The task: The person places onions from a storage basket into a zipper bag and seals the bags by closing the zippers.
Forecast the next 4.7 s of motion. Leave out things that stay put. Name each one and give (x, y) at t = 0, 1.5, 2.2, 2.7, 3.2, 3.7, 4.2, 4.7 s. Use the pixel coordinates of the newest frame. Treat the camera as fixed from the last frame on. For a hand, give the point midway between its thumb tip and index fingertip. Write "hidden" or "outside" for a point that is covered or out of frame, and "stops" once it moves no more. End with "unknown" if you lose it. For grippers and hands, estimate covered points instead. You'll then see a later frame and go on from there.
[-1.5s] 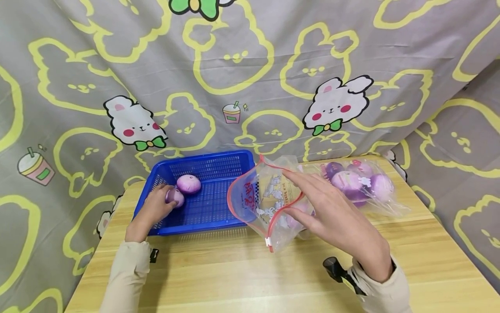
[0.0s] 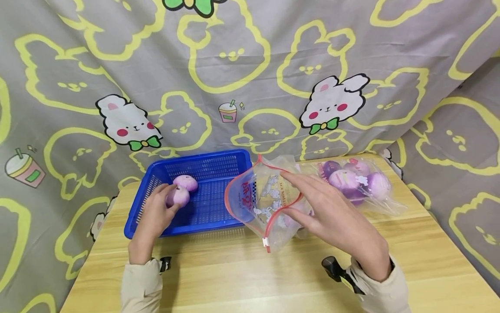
pale purple onion: (179, 197) (187, 184) (190, 184) (197, 190) (225, 193) (247, 199) (257, 210) (277, 215)
left hand: (176, 196) (188, 188) (192, 189) (198, 196) (226, 201) (250, 207) (260, 213) (257, 214)

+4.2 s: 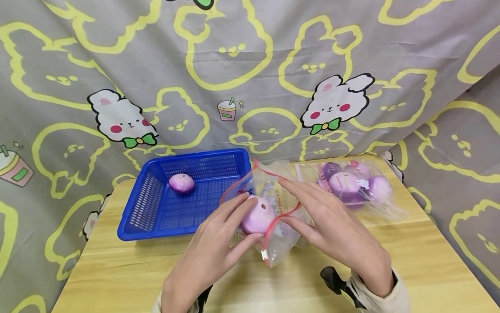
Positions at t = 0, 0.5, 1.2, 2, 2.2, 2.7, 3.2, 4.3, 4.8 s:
pale purple onion: (257, 216) (278, 221) stops
purple and white onion: (181, 183) (181, 183) (181, 183) (181, 183) (181, 183) (181, 183) (181, 183) (188, 184) (193, 193)
left hand: (260, 220) (257, 221) (238, 212) (219, 195) (216, 192) (203, 187) (194, 188) (186, 188) (188, 195)
right hand: (281, 201) (284, 197) (285, 195) (288, 194) (288, 196) (284, 196) (286, 196) (291, 195) (295, 196)

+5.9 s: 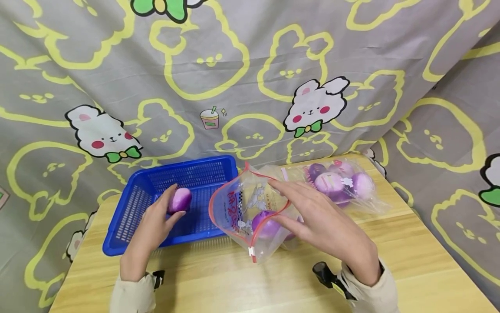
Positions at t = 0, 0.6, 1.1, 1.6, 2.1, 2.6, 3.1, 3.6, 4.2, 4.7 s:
purple and white onion: (180, 200) (178, 201) (175, 197) (177, 198) (178, 197) (185, 202) (205, 210) (220, 200) (255, 204) (242, 204)
left hand: (180, 200) (178, 203) (176, 199) (181, 200) (186, 203) (193, 213) (212, 220) (231, 208) (261, 207) (247, 209)

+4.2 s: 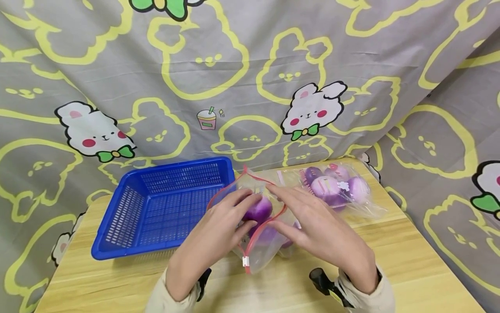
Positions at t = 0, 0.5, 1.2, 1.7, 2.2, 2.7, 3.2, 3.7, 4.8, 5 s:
clear zipper bag with red seal: (258, 220) (259, 216) (251, 206) (261, 204) (239, 202) (269, 223) (270, 240) (251, 250) (221, 255) (217, 255)
purple and white onion: (256, 208) (244, 208) (244, 208) (244, 208) (244, 208) (244, 208) (244, 208) (244, 208) hidden hidden
left hand: (260, 210) (245, 212) (234, 224) (239, 234) (268, 237) (237, 216) (209, 239) (186, 210) (270, 232) (268, 232)
right hand: (267, 204) (271, 203) (271, 193) (282, 178) (258, 221) (293, 212) (338, 189) (322, 197) (277, 241) (278, 238)

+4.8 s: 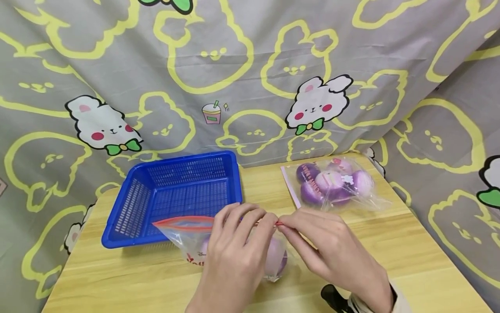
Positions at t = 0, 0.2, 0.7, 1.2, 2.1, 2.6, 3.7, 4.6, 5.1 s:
clear zipper bag with red seal: (227, 245) (223, 245) (223, 245) (228, 244) (237, 244) (241, 242) (243, 235) (252, 232) (254, 231)
left hand: (274, 223) (273, 223) (270, 222) (268, 221) (262, 218) (257, 216) (246, 210) (235, 208) (222, 208)
right hand: (281, 232) (282, 229) (280, 227) (280, 225) (285, 219) (287, 216) (295, 204) (309, 190) (312, 189)

